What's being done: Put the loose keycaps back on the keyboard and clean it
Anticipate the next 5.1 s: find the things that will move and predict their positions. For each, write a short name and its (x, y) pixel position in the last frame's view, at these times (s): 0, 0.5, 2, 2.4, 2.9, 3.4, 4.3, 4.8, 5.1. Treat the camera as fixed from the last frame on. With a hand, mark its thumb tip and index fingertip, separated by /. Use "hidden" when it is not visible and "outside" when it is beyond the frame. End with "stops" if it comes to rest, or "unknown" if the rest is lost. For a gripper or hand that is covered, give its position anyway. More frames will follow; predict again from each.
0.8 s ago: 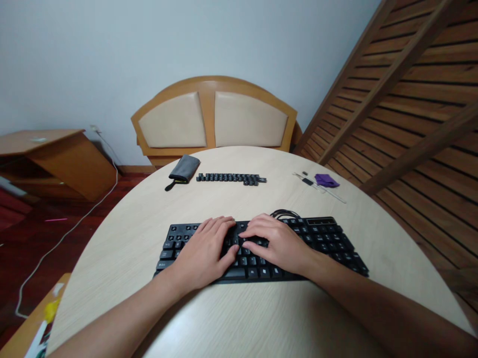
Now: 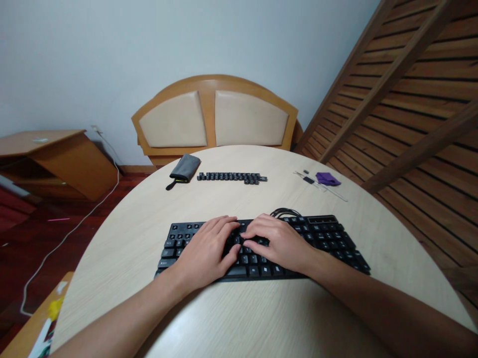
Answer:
small black keycap: (246, 182) (246, 182) (246, 182) (246, 182) (246, 182) (247, 188) (257, 235) (255, 237) (253, 240)
left hand: (236, 245)/(241, 228) (238, 246)/(241, 239) (238, 245)/(240, 240) (238, 245)/(241, 239) (238, 245)/(240, 239) (238, 245)/(241, 239) (239, 246)/(242, 240) stops
right hand: (245, 243)/(242, 241) (249, 241)/(245, 239) (246, 242)/(244, 240) (247, 241)/(245, 239) (252, 196)/(250, 184) (249, 190)/(248, 188) (258, 237)/(251, 233) (258, 236)/(249, 231) (257, 240)/(247, 235)

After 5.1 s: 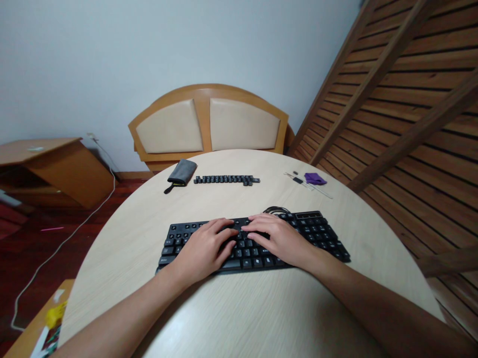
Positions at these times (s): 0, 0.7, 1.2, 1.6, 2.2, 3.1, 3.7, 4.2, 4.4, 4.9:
small black keycap: (246, 184) (246, 184) (246, 184) (246, 184) (246, 184) (246, 184) (246, 184) (246, 184) (245, 184) (250, 211)
left hand: (233, 242)/(239, 235) (232, 242)/(238, 235) (233, 242)/(239, 234) (233, 242)/(245, 234) (233, 243)/(245, 235) (233, 244)/(246, 239) (244, 273)/(249, 229) (244, 274)/(250, 232) unknown
right hand: (249, 234)/(240, 231) (248, 237)/(241, 234) (249, 236)/(243, 231) (248, 237)/(245, 236) (248, 237)/(246, 236) (248, 236)/(245, 237) (255, 220)/(250, 219) (248, 193)/(246, 182) (246, 190)/(245, 183) (253, 212)/(250, 210)

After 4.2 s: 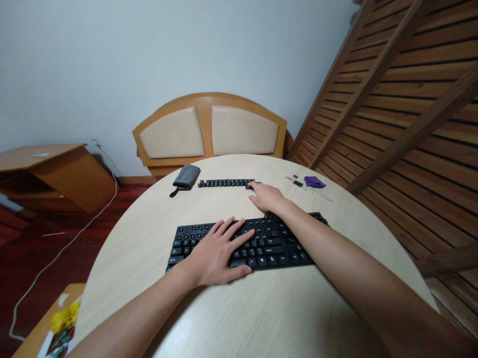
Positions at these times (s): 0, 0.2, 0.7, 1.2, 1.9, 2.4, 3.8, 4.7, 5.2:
small black keycap: (248, 187) (248, 188) (255, 213) (259, 232) (257, 234) (257, 235) (255, 235) hidden hidden
small black keycap: (254, 187) (254, 187) (254, 187) (254, 187) (254, 187) (254, 187) (254, 187) (252, 187) (258, 209)
right hand: (251, 196)/(249, 185) (249, 193)/(247, 186) (256, 214)/(254, 212) (259, 234)/(255, 231) (257, 234)/(256, 233) (257, 237)/(257, 236) (257, 237)/(254, 237) (253, 192)/(252, 186) (259, 209)/(257, 208)

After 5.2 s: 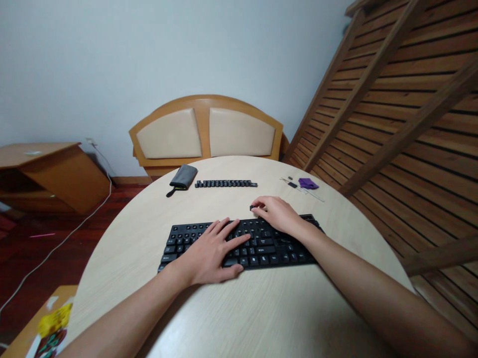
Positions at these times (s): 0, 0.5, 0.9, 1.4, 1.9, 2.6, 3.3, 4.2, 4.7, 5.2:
small black keycap: (252, 209) (259, 230) (256, 232) (257, 234) (257, 234) (255, 234) (254, 234) (255, 234) hidden hidden
right hand: (254, 209)/(252, 208) (260, 231)/(258, 231) (259, 233)/(257, 233) (258, 237)/(256, 235) (258, 237)/(256, 236) (257, 236)/(257, 235) (256, 236)/(257, 234) (257, 236)/(258, 236) (258, 233)/(256, 231) (257, 190)/(256, 181)

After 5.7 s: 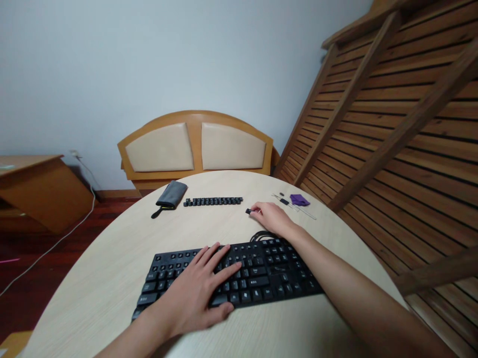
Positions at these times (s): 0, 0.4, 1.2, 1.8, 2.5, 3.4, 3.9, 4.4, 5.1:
wide black keycap: (249, 212) (248, 238) (251, 248) (251, 251) (251, 255) stops
left hand: (228, 309)/(243, 265) (232, 290)/(233, 263) (250, 249)/(251, 251) (250, 253)/(249, 257) (250, 256)/(251, 258) (249, 259)/(249, 261) (249, 259)/(249, 263) (246, 259)/(249, 260) (248, 258)/(249, 257)
right hand: (252, 213)/(251, 213) (253, 241)/(245, 238) (252, 248)/(248, 249) (252, 251)/(249, 254) (252, 255)/(253, 257) (254, 259)/(254, 257) (254, 260)/(254, 258) (256, 259)/(253, 256) (258, 257)/(257, 254)

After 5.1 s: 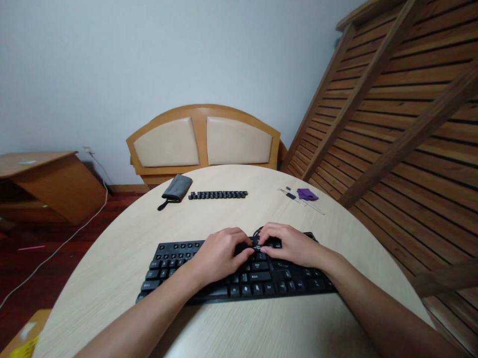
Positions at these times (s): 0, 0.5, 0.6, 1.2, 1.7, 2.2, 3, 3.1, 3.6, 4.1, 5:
black keyboard: (240, 266) (279, 253) stops
small black keycap: (190, 198) (190, 198) (188, 198) (187, 202) (197, 236) stops
left hand: (251, 251)/(253, 249) (192, 206)/(190, 203) (190, 205)/(189, 199) (186, 205)/(186, 204) (198, 236)/(202, 236) (197, 238)/(199, 239) (197, 241)/(200, 240) (197, 241)/(201, 241) (197, 241)/(203, 239) (196, 241)/(203, 240) (200, 236)/(201, 242)
right hand: (262, 250)/(261, 247) (291, 235)/(287, 235) (283, 235)/(277, 228) (260, 269)/(247, 235) (259, 266)/(248, 234) (259, 264)/(248, 235) (260, 264)/(248, 235) (259, 264)/(248, 235) (260, 263)/(248, 234) stops

